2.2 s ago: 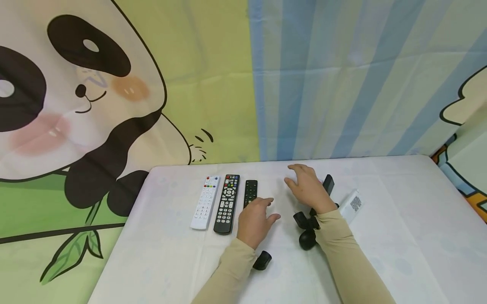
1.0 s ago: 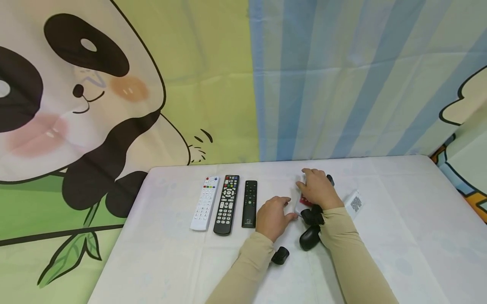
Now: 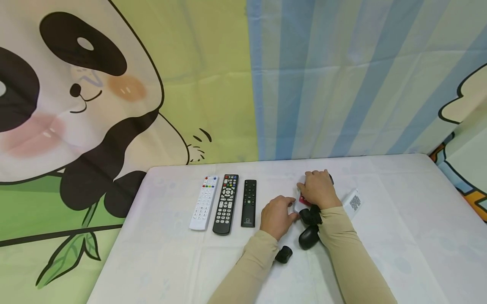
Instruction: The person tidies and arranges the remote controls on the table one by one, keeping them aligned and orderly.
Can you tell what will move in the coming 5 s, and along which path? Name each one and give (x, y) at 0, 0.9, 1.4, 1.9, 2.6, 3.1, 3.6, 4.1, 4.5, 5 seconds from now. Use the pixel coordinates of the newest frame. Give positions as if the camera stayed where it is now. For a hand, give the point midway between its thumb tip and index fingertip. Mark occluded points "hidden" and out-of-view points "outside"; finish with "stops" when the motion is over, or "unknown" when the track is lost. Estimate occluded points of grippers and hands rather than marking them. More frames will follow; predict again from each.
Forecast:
small white remote with red face: (301, 198) (300, 197) (298, 196) (293, 193) (288, 188) (283, 189) (278, 193) (275, 195) (273, 197) (271, 200)
left hand: (295, 208) (295, 208) (292, 207) (287, 205) (280, 202) (275, 203) (270, 207) (268, 209) (266, 212) (265, 215)
right hand: (302, 180) (301, 179) (297, 175) (293, 173) (286, 169) (281, 170) (274, 172) (269, 174) (264, 177) (262, 181)

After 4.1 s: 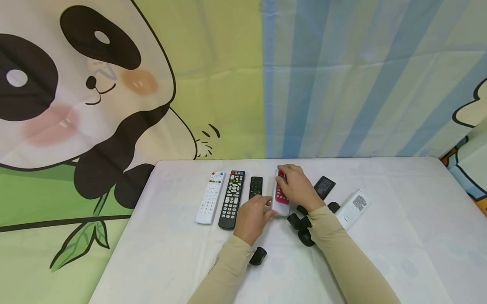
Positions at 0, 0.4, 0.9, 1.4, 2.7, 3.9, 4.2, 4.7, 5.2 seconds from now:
black rectangular remote: (322, 189) (322, 189) (322, 189) (322, 189) (322, 189) (322, 189) (312, 192) stops
left hand: (273, 207) (272, 209) (271, 212) (269, 215) (278, 207) (303, 208) (303, 210) stops
right hand: (276, 172) (270, 175) (268, 178) (266, 180) (294, 174) (319, 172) (319, 174) stops

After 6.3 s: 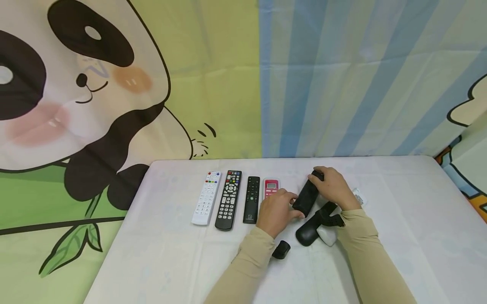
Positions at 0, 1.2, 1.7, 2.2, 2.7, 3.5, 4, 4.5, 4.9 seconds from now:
black rectangular remote: (307, 194) (301, 191) (299, 192) (298, 191) (295, 194) (292, 198) stops
left hand: (299, 209) (296, 207) (297, 208) (293, 208) (290, 211) (289, 215) stops
right hand: (311, 172) (302, 168) (300, 169) (300, 167) (296, 170) (292, 175) (293, 177) stops

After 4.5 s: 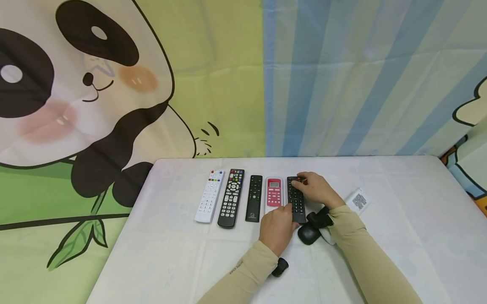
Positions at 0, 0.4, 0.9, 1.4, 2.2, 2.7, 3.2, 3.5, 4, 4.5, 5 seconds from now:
black remote with rounded ends: (313, 230) (313, 230) (313, 230) (313, 230) (318, 222) (320, 222) (325, 221) (324, 218) (324, 213) (321, 205) (320, 201)
left hand: (293, 216) (293, 216) (292, 217) (298, 232) (303, 241) (306, 240) (313, 238) (313, 235) (317, 231) (315, 226) (314, 223)
right hand: (294, 178) (294, 179) (303, 177) (315, 181) (327, 201) (328, 204) (329, 200) (326, 195) (325, 185) (325, 176) (326, 172)

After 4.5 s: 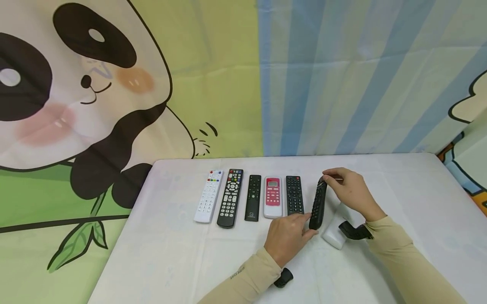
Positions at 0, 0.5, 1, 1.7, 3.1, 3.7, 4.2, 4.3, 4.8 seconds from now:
right hand: (323, 174) (324, 171) (324, 170) (322, 169) (314, 176) (313, 175) (314, 175) (316, 174) (328, 172)

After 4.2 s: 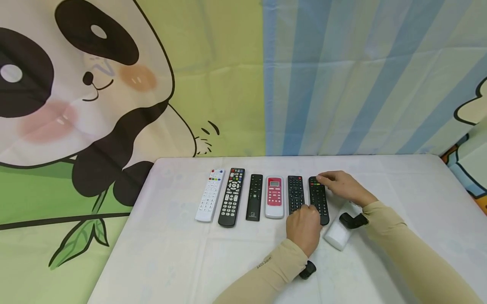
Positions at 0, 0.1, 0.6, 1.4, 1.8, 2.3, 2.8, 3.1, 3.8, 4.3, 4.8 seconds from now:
white remote with QR code: (343, 225) (343, 225) (343, 225) (343, 225) (343, 225) (343, 225) (345, 220) (345, 220) (347, 218) (348, 212) (347, 208)
left hand: (316, 219) (316, 219) (313, 219) (323, 237) (322, 241) (325, 241) (328, 242) (327, 242) (331, 238) (335, 232) (335, 227)
right hand: (316, 176) (319, 174) (330, 172) (351, 173) (350, 180) (349, 185) (352, 188) (353, 189) (355, 188) (357, 179) (356, 174)

